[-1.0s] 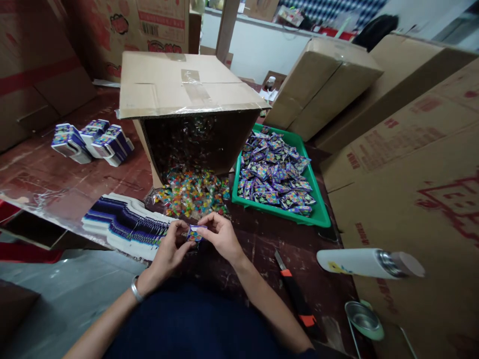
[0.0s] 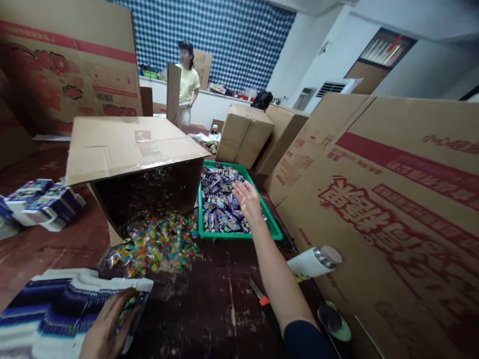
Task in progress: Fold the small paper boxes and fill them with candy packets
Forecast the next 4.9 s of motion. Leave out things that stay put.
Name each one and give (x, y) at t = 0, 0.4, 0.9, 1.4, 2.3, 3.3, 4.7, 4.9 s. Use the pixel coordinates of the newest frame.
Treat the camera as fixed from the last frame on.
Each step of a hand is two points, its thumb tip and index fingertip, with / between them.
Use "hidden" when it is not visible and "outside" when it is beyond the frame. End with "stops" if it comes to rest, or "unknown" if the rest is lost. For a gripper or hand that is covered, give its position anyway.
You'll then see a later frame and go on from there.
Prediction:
small purple candy box: hidden hidden hidden hidden hidden (167, 324) (169, 308) (171, 302)
fanned stack of flat box blanks: (67, 311) (66, 314) outside outside outside (71, 328) (86, 309) (86, 309)
left hand: (177, 310)/(179, 295) (171, 322)/(166, 294) (118, 301)/(93, 285) (145, 301)/(129, 279) (157, 296)/(142, 274) (216, 322)/(212, 285) (215, 299)/(227, 293) (217, 299)/(223, 293)
right hand: (282, 187)/(284, 186) (220, 255)/(219, 257) (181, 326)/(170, 297) (191, 331)/(177, 304) (204, 334)/(192, 305) (238, 284)/(235, 271) (216, 305)/(215, 285) (216, 305)/(224, 292)

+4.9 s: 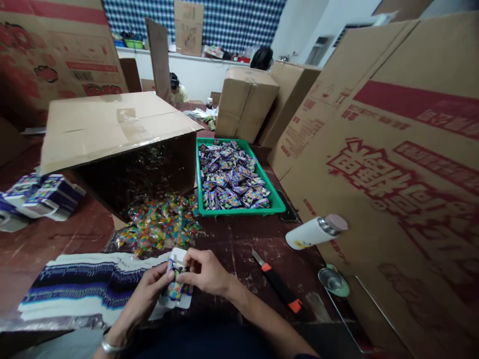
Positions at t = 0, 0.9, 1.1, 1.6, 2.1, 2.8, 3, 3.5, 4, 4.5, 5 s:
small purple candy box: (178, 279) (182, 263) (175, 273) (171, 285) (170, 310) (180, 279) (178, 278) (173, 277) (169, 283) (169, 284) (214, 167)
clear candy packet: hidden hidden hidden hidden (194, 236) (184, 253) (180, 258) hidden hidden hidden hidden
left hand: (221, 274)/(228, 268) (223, 268)/(217, 258) (219, 267)/(211, 256) (217, 274)/(215, 256) (213, 290)/(210, 279) (225, 278)/(228, 264) (223, 276)/(226, 269) (221, 271)/(217, 252) (218, 269)/(208, 258) (216, 272)/(215, 255) (226, 291)/(225, 266)
right hand: (220, 279)/(227, 267) (227, 256)/(230, 254) (220, 260)/(227, 260) (219, 258)/(224, 265) (238, 233)/(234, 229) (232, 240)/(237, 243) (227, 245)/(231, 250) (223, 257)/(223, 250) (216, 258)/(222, 258) (218, 254)/(223, 262) (274, 173)/(277, 175)

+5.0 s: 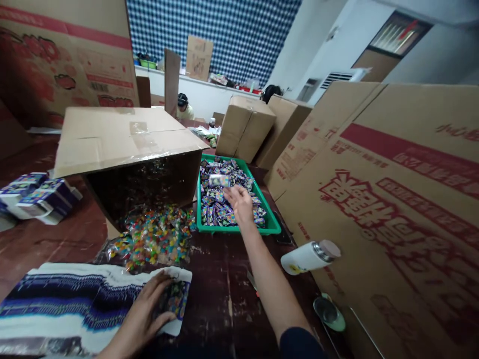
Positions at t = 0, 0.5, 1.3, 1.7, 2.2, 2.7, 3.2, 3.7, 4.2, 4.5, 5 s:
small purple candy box: (176, 299) (176, 299) (159, 308) (159, 312) (163, 309) (158, 310) (149, 308) (151, 308) (155, 293) (163, 294) (154, 309)
small purple candy box: hidden hidden hidden hidden hidden (167, 314) (184, 313) stops
left hand: (215, 312)/(217, 284) (205, 312)/(212, 286) (208, 313)/(212, 279) (209, 319)/(211, 282) (213, 322)/(211, 309) (208, 309)/(216, 283) (197, 303)/(212, 282) (208, 293)/(214, 286) (207, 288)/(203, 269) (207, 289)/(201, 278) (207, 296)/(204, 275)
right hand: (274, 191)/(277, 193) (229, 263)/(226, 266) (225, 281)/(219, 268) (224, 280)/(219, 274) (226, 282)/(226, 281) (220, 293)/(218, 260) (221, 289)/(218, 260) (212, 288)/(217, 273) (213, 276)/(211, 266) (213, 274)/(215, 271) (209, 275)/(214, 277)

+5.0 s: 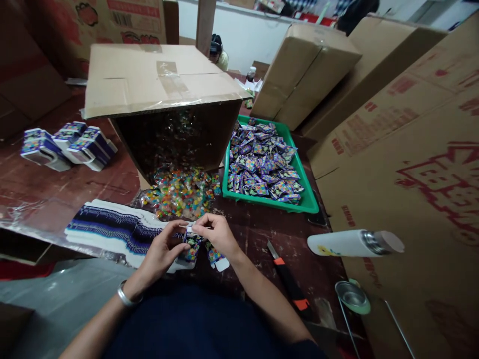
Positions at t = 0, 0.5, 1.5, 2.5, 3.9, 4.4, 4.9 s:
small purple candy box: (190, 245) (187, 260) (185, 231) (189, 241) hidden hidden hidden
left hand: (233, 245)/(230, 228) (231, 252)/(225, 244) (230, 236)/(227, 225) (232, 242)/(230, 221) (229, 256)/(231, 244) stops
right hand: (235, 229)/(240, 231) (246, 216)/(244, 216) (234, 219)/(230, 221) (235, 222)/(241, 228) (250, 251)/(251, 230) (251, 251)/(252, 237) (254, 294)/(249, 256)

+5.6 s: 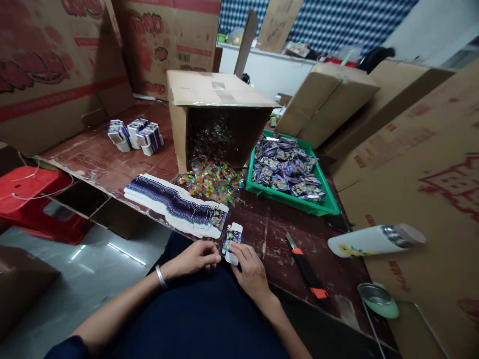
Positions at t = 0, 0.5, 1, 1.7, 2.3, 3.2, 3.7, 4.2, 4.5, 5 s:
small purple candy box: (233, 242) (214, 254) (210, 261) (222, 239) (215, 249) (200, 265) (213, 227) (227, 228) stops
clear candy packet: hidden hidden hidden hidden hidden (237, 195) (241, 196) (232, 214) (228, 220) hidden
left hand: (269, 261)/(261, 265) (255, 250)/(263, 260) (250, 277)/(264, 268) (261, 253)/(256, 229) (255, 258)/(253, 241) (228, 276)/(239, 259) (248, 233)/(250, 231) (262, 235)/(262, 232) (259, 240)/(262, 230) (259, 239)/(259, 230)
right hand: (278, 261)/(271, 250) (264, 282)/(254, 276) (254, 273)/(257, 258) (268, 245)/(271, 233) (259, 248)/(264, 250) (276, 206)/(276, 201) (281, 194)/(281, 194) (270, 220)/(267, 219) (267, 221)/(267, 220) (265, 220)/(261, 229)

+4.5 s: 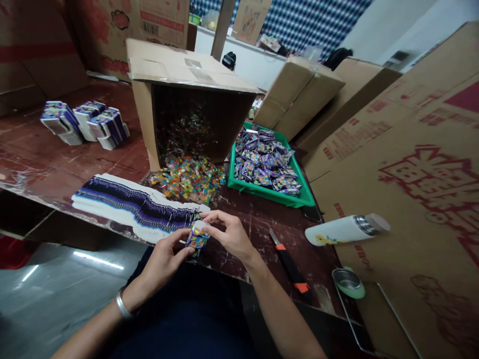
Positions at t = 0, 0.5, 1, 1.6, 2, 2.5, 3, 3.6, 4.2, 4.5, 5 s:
small purple candy box: (196, 242) (195, 242) (203, 231) (194, 244) (192, 245) (189, 245) (190, 248) (189, 249) hidden hidden hidden
small purple candy box: hidden hidden hidden hidden hidden hidden hidden hidden (202, 220) (198, 225) (183, 244)
left hand: (239, 250)/(241, 236) (238, 248)/(238, 236) (239, 245)/(236, 233) (237, 248)/(241, 234) (236, 246)/(234, 230) (234, 247)/(228, 231) (234, 251)/(234, 238) (233, 248)/(234, 232) (231, 253)/(234, 248) (223, 246)/(225, 244) (224, 241)/(233, 249)
right hand: (247, 228)/(247, 225) (245, 227)/(240, 238) (241, 231)/(242, 235) (240, 234)/(239, 243) (241, 238)/(240, 237) (237, 238)/(242, 237) (236, 237)/(236, 234) (238, 232)/(240, 241) (304, 184)/(299, 187) (235, 251)/(239, 224) (237, 275)/(226, 269)

